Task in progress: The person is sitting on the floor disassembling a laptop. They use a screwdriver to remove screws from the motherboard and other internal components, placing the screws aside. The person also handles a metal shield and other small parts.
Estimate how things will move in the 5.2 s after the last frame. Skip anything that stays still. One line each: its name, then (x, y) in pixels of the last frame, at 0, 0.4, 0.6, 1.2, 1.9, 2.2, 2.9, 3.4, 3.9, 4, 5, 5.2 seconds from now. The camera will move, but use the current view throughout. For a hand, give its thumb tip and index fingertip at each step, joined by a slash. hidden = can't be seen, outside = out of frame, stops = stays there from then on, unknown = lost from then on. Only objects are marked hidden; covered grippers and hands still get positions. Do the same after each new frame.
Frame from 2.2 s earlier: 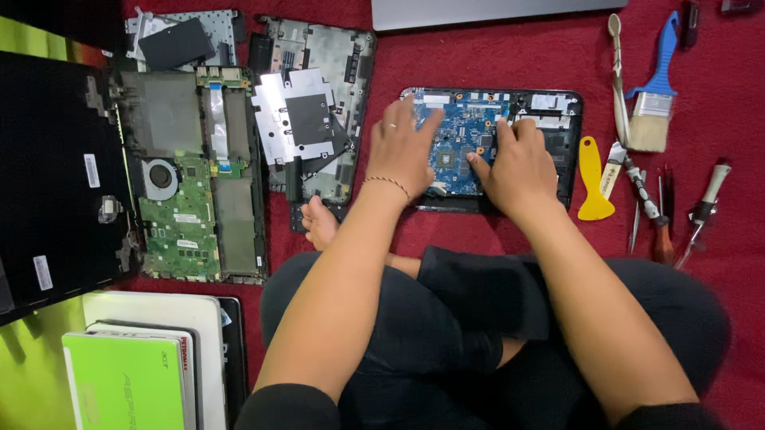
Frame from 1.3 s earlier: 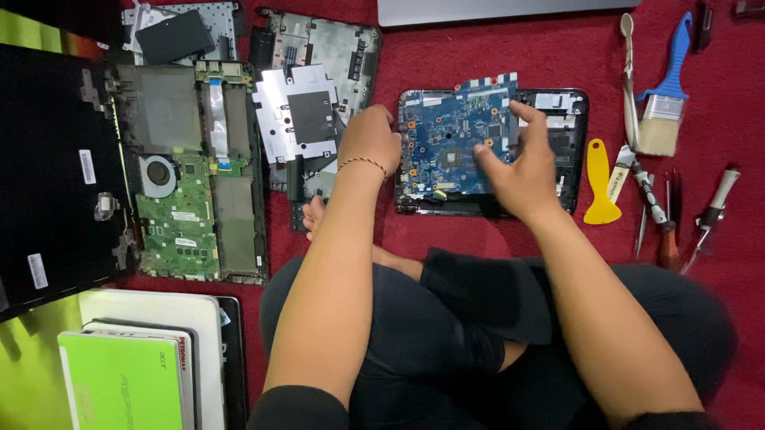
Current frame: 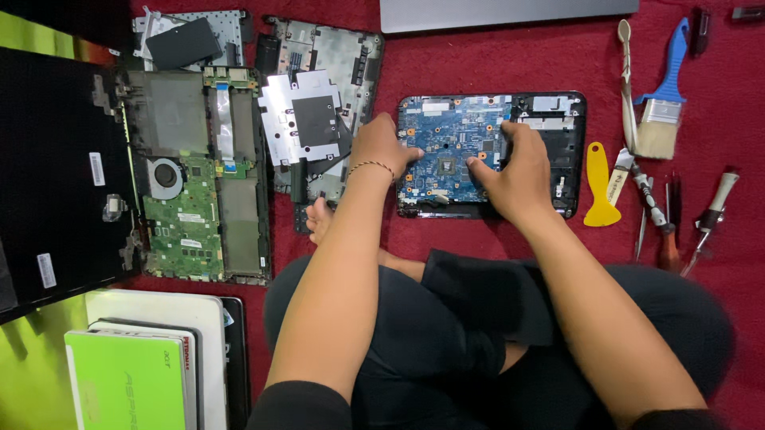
blue motherboard: (455, 149) (455, 149) (455, 150) (454, 148) (473, 138) stops
small black laptop chassis: (493, 155) (492, 156) (491, 157) (492, 154) (511, 150) stops
left hand: (422, 155)/(397, 137) (420, 155)/(395, 132) (421, 155)/(396, 130) (416, 157)/(396, 113) (423, 175)/(418, 108) (417, 169)/(420, 113) (443, 183)/(443, 170) (440, 183)/(444, 168) (440, 184)/(445, 164) (440, 183)/(445, 163) (443, 188)/(445, 164) (447, 182)/(441, 164)
right hand: (474, 162)/(505, 124) (474, 165)/(504, 128) (474, 166)/(502, 130) (472, 181)/(474, 152) (460, 197)/(460, 191) (458, 197)/(458, 194) (459, 197)/(463, 191) (459, 195)/(460, 190) (465, 190)/(463, 185) (464, 190)/(464, 184) (467, 185)/(469, 188) (466, 185)/(472, 182)

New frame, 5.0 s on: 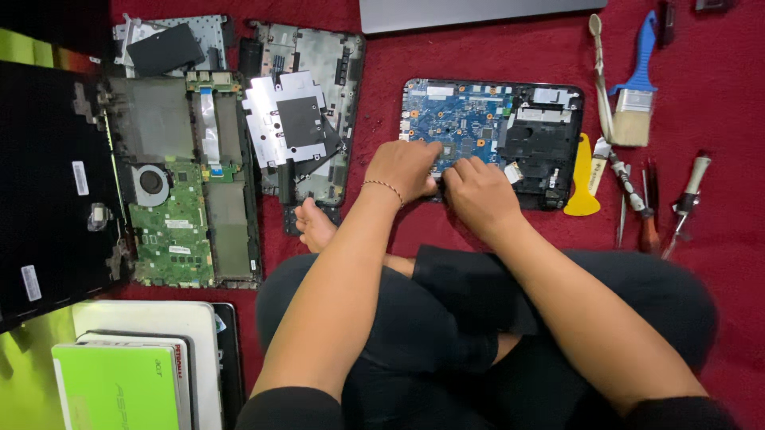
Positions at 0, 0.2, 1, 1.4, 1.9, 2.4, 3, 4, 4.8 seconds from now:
metal tweezers: (623, 217) (623, 217) (623, 217) (623, 217) (593, 188) (552, 145) (452, 185) (461, 189) (585, 157)
left hand: (430, 182)/(430, 159) (432, 176)/(426, 159) (427, 181)/(422, 169) (427, 181)/(429, 172) (417, 166)/(417, 152) (398, 165)/(416, 157) (395, 146)/(403, 140) (416, 194)/(389, 161) (409, 192)/(387, 181)
right hand: (452, 178)/(454, 181) (452, 178)/(457, 174) (459, 185)/(462, 165) (657, 164)/(661, 158) (631, 178)/(643, 182) (559, 124)/(547, 116) (437, 187)/(435, 178) (440, 185)/(440, 185) (735, 106)/(725, 135)

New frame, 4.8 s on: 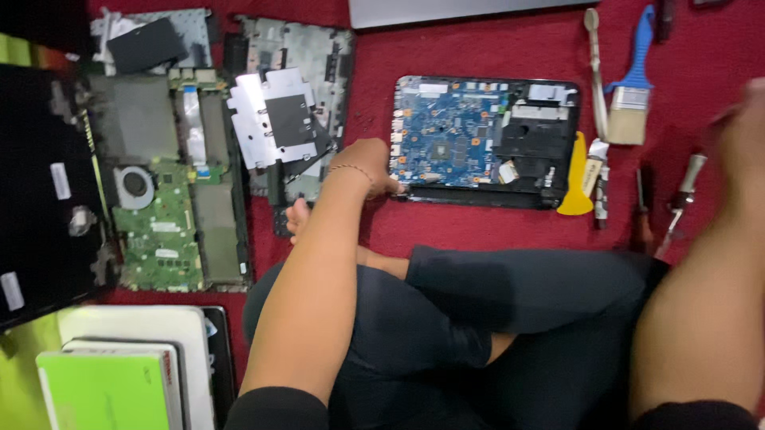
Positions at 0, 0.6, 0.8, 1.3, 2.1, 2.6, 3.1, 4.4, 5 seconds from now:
metal tweezers: (583, 151) (662, 130) (664, 123) stops
black and white screwdriver: (601, 199) (601, 199) (601, 199) (601, 199) (614, 172) (614, 173) (606, 185) (616, 166) (518, 199)
left hand: (402, 188)/(379, 178) (403, 191)/(379, 169) (406, 188)/(381, 166) (414, 192)/(389, 194) (407, 146)/(386, 131) (409, 140)/(390, 118) (413, 139)/(396, 117) (367, 119)/(344, 101) (350, 120)/(341, 110)
right hand: (735, 98)/(724, 128) (668, 128)/(678, 136) (714, 111)/(728, 115) (691, 168)/(702, 167) (596, 186)/(610, 167) (602, 160)/(597, 155) (587, 152)/(589, 146) (617, 119)/(628, 118) (447, 208)/(439, 214)

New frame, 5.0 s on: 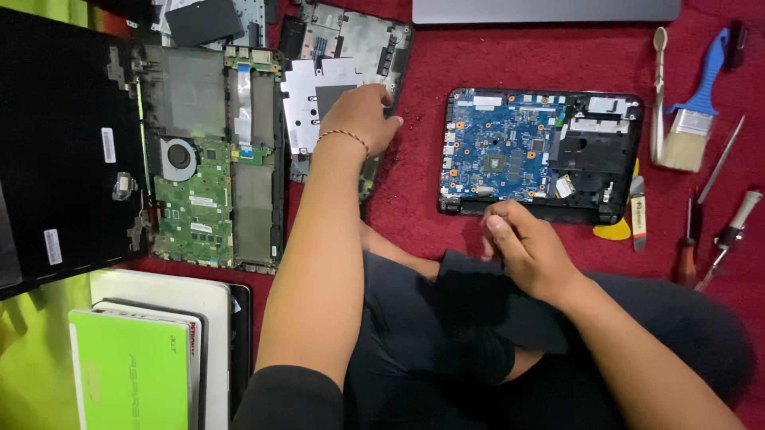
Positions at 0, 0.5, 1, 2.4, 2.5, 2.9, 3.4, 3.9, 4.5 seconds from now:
black and white screwdriver: (563, 217) (488, 232) (477, 240) (525, 156) (525, 156) (525, 157) (580, 122) (593, 128) (592, 126)
left hand: (398, 119)/(389, 108) (400, 118)/(408, 109) (397, 109)/(407, 115) (412, 116)/(418, 115) (416, 118)/(417, 115) (414, 111)/(415, 117) (445, 60)/(439, 89) (503, 88)/(504, 84) (505, 95)/(508, 88)
right hand: (490, 218)/(480, 223) (479, 244)/(480, 240) (479, 257)/(480, 255) (528, 181)/(530, 154) (528, 181)/(530, 155) (529, 181)/(530, 155) (596, 144)/(609, 135) (632, 138)/(646, 136) (633, 135)/(645, 134)

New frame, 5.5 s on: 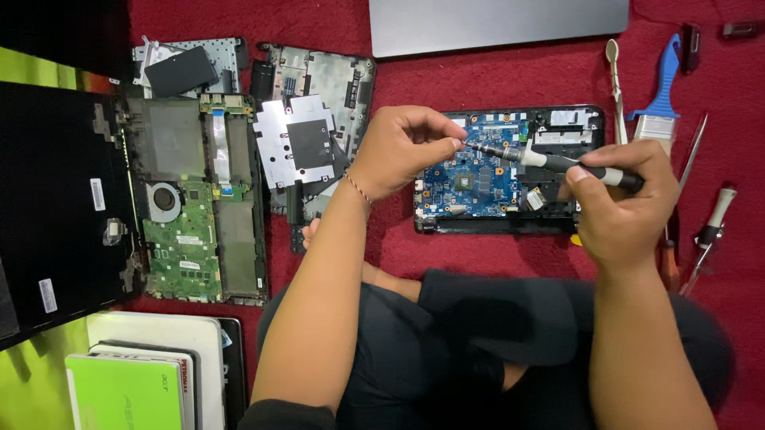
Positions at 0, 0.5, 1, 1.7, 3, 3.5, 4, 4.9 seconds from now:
black and white screwdriver: (544, 161) (472, 224) (449, 228) (432, 235) hidden hidden hidden hidden
left hand: (462, 142)/(464, 138) (437, 127)/(434, 98) (432, 136)/(430, 110) (441, 157)/(436, 122) (397, 158)/(380, 143) stops
right hand: (574, 166)/(593, 163) (489, 225)/(497, 218) (456, 239)/(469, 236) (447, 251)/(449, 243) (430, 242)/(443, 230) (428, 242)/(439, 227) (423, 240)/(439, 224) (417, 241)/(441, 222)

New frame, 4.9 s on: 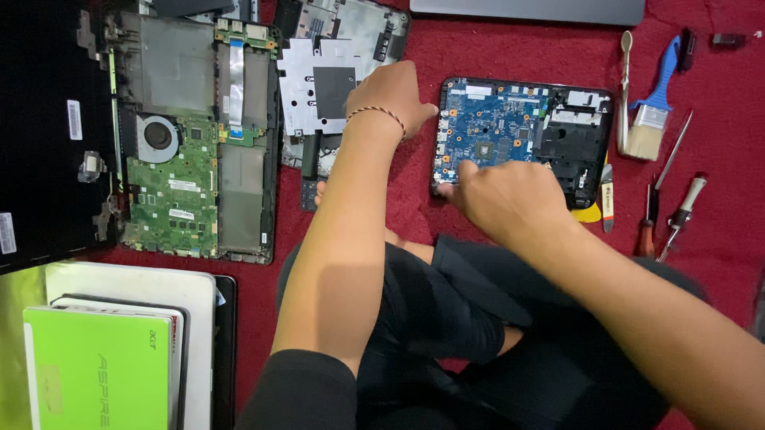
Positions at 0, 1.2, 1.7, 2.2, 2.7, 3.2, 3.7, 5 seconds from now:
left hand: (433, 106)/(413, 93) (451, 111)/(431, 97) (448, 110)/(429, 96) (449, 109)/(427, 94) (448, 109)/(427, 93) (447, 109)/(425, 93) (446, 106)/(425, 92) (392, 94)/(400, 93)
right hand: (447, 193)/(471, 176) (448, 193)/(471, 177) (456, 191)/(471, 180) (447, 192)/(471, 179) (448, 194)/(471, 177) (454, 199)/(458, 183) (440, 193)/(464, 192) (575, 155)/(583, 151)

